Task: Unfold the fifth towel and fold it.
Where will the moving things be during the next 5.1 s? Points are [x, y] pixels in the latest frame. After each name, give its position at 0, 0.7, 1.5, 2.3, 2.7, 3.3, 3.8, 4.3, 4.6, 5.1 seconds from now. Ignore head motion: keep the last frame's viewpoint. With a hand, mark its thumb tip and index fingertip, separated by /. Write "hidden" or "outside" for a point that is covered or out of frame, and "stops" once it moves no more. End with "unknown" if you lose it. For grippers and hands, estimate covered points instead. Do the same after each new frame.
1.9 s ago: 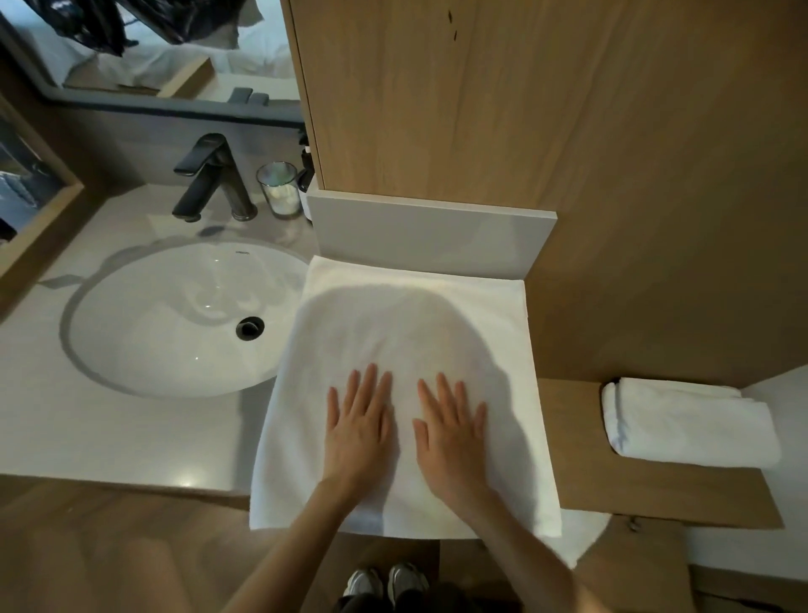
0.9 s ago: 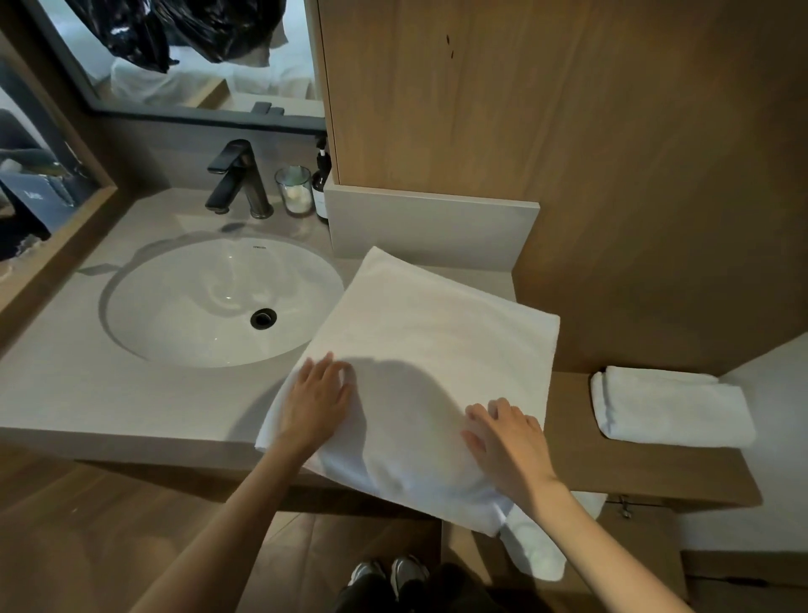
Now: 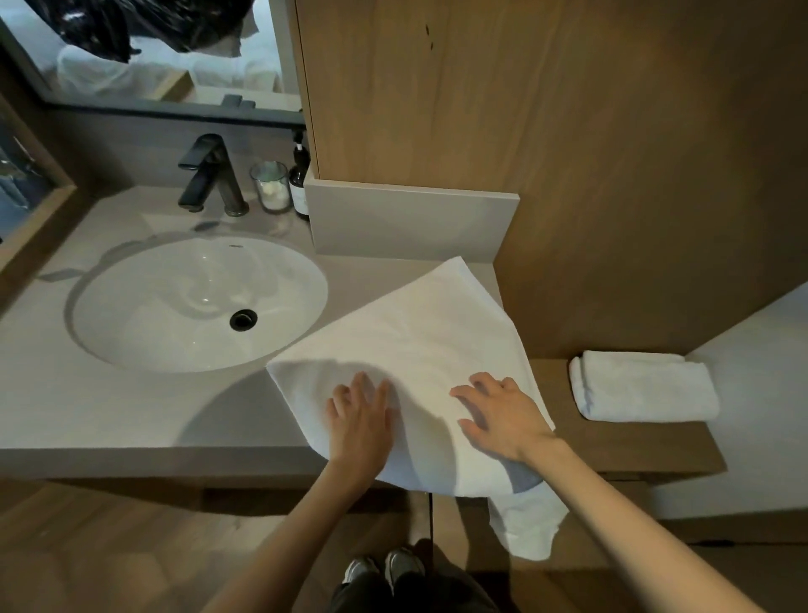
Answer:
white hand towel: [417, 382] [389, 383] [395, 382] [392, 403] [398, 416] [410, 232] [397, 394] [395, 381] stops
left hand: [388, 408]/[379, 383] [281, 365]/[271, 343] [285, 357]/[275, 366] [267, 372]/[273, 346] [247, 366]/[241, 353] [183, 230]/[178, 214] [239, 454]/[254, 444] [391, 427]/[386, 387] [359, 456]/[347, 400] [276, 448]/[319, 407]
right hand: [459, 417]/[453, 387] [474, 380]/[465, 366] [495, 361]/[501, 370] [524, 369]/[525, 346] [554, 372]/[556, 362] [611, 242]/[621, 233] [533, 440]/[523, 442] [391, 425]/[396, 393] [429, 469]/[429, 405] [494, 440]/[453, 406]

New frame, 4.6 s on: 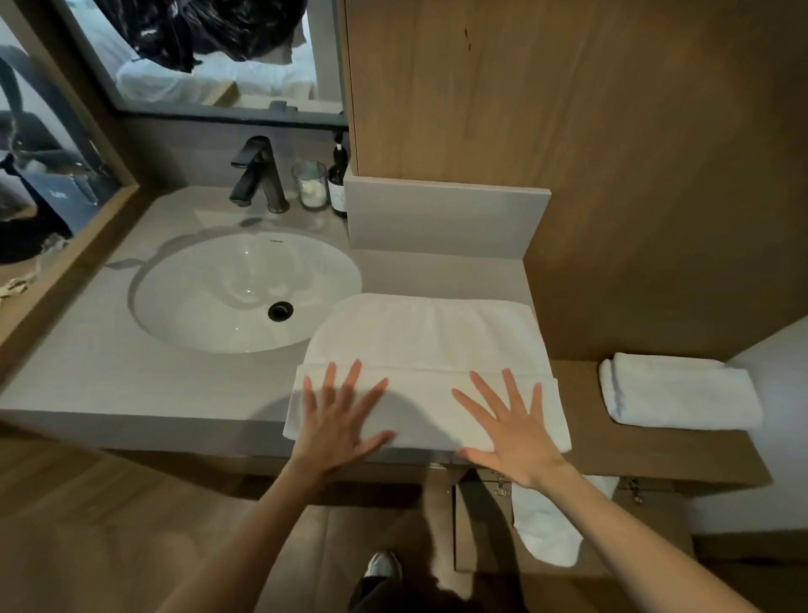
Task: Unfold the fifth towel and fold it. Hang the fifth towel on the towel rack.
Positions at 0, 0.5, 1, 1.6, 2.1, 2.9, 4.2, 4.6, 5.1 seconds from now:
white hand towel: [427, 373] [425, 367] [425, 338] [428, 323] [427, 322] [427, 323] [429, 348] [441, 393] [526, 414]
left hand: [391, 436]/[380, 383] [314, 425]/[354, 388] [312, 326]/[291, 343] [326, 289]/[319, 302] [327, 292]/[320, 303] [422, 313]/[410, 284] [360, 351]/[354, 324] [367, 407]/[363, 380] [497, 374]/[483, 321]
right hand: [458, 452]/[459, 391] [522, 428]/[483, 392] [534, 348]/[542, 346] [536, 306]/[539, 318] [529, 299]/[533, 319] [419, 320]/[426, 298] [501, 362]/[529, 338] [528, 410]/[548, 389] [633, 357]/[631, 336]

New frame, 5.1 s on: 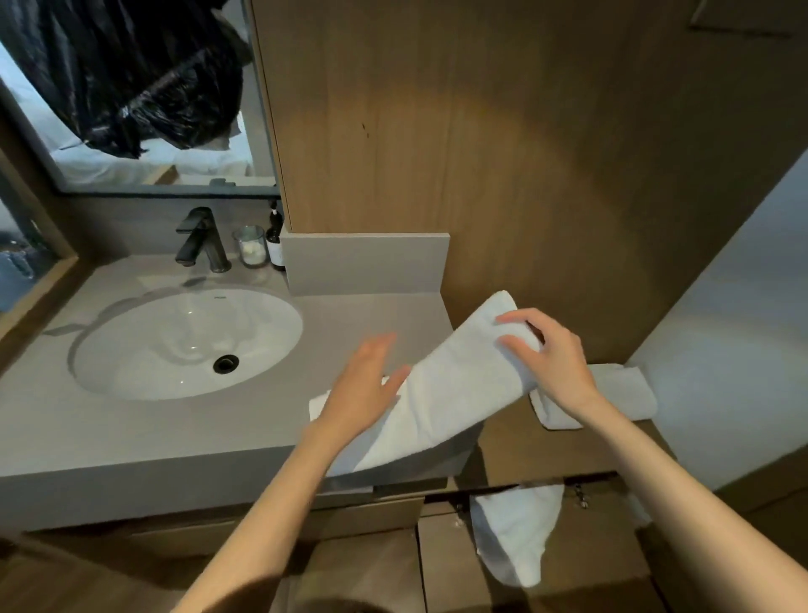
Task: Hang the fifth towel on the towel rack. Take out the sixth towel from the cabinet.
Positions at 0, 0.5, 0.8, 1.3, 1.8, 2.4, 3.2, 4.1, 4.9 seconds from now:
white hand towel: [436, 392] [784, 353] outside outside hidden outside outside hidden outside
left hand: [410, 364]/[397, 328] [742, 188]/[712, 160] outside unknown
right hand: [499, 334]/[496, 320] outside unknown

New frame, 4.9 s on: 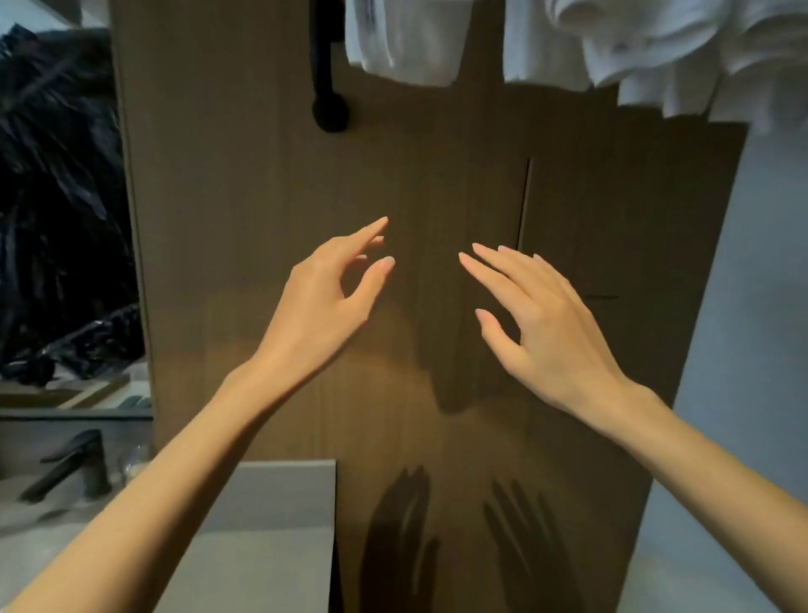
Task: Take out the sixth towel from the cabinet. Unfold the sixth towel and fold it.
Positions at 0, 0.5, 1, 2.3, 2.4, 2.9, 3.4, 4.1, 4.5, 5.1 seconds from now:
left hand: [389, 261]/[386, 215] [411, 560]/[413, 499] outside outside outside outside outside outside outside [210, 611]/[216, 612]
right hand: [478, 312]/[464, 257] [499, 582]/[485, 521] outside outside outside outside outside outside outside [285, 539]/[288, 544]

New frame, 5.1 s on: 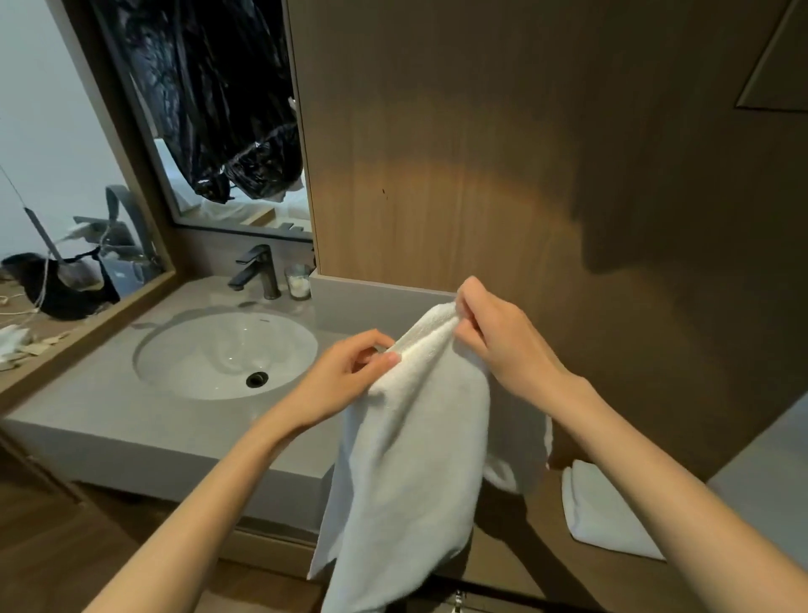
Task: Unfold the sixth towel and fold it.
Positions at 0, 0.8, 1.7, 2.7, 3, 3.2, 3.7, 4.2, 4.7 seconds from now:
white hand towel: [417, 455] [378, 349] [338, 417] [393, 295] [387, 343] [386, 346] [388, 353] [402, 343] [476, 340]
left hand: [403, 356]/[403, 362] [323, 260]/[329, 270] [311, 419]/[312, 425] [362, 184]/[362, 211] [414, 264]/[417, 281] [414, 270]/[413, 290] [420, 292]/[439, 280] [429, 299]/[458, 265] [472, 290]/[469, 272]
right hand: [459, 319]/[467, 321] [463, 217]/[464, 217] [324, 381]/[380, 357] [479, 223]/[502, 200] [442, 280]/[437, 269] [437, 285]/[442, 266] [432, 275]/[433, 258] [469, 266]/[463, 259] [545, 225]/[535, 213]

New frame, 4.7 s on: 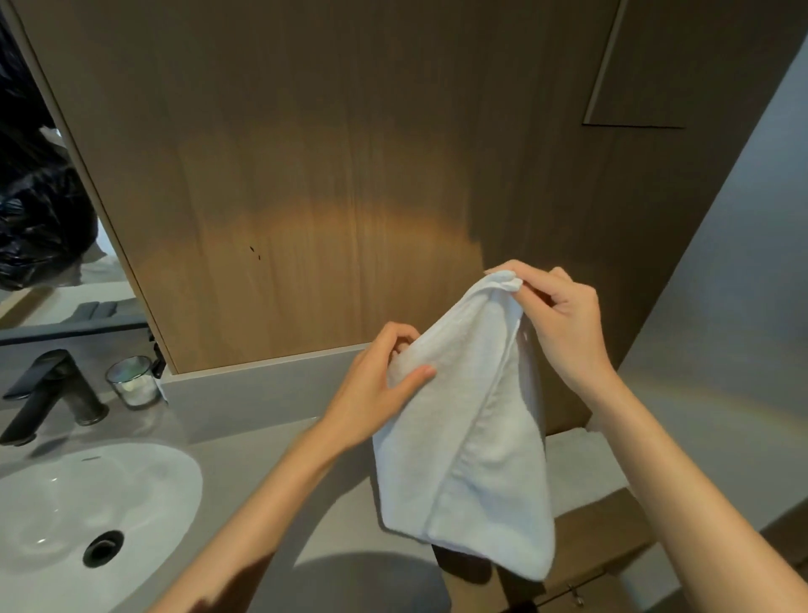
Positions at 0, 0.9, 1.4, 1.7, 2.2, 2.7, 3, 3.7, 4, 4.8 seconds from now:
white hand towel: [470, 436] [387, 604] outside outside [293, 538] [299, 516] [297, 513] [299, 537] [300, 539] [295, 556]
left hand: [437, 369]/[424, 346] [117, 468]/[122, 503] outside/[37, 579] [68, 552]/[114, 508] [170, 457]/[191, 439] [277, 459]/[281, 442] [260, 457]/[255, 432] [291, 492]/[282, 464] [244, 516]/[240, 481] [230, 600]/[232, 555]
right hand: [505, 278]/[491, 265] [666, 437]/[656, 408] [461, 492]/[452, 477] [423, 462]/[415, 456] [387, 413]/[385, 416] [292, 454]/[293, 434] [313, 451]/[312, 433] [293, 491]/[291, 467] [356, 478]/[354, 454] [354, 554]/[351, 515]

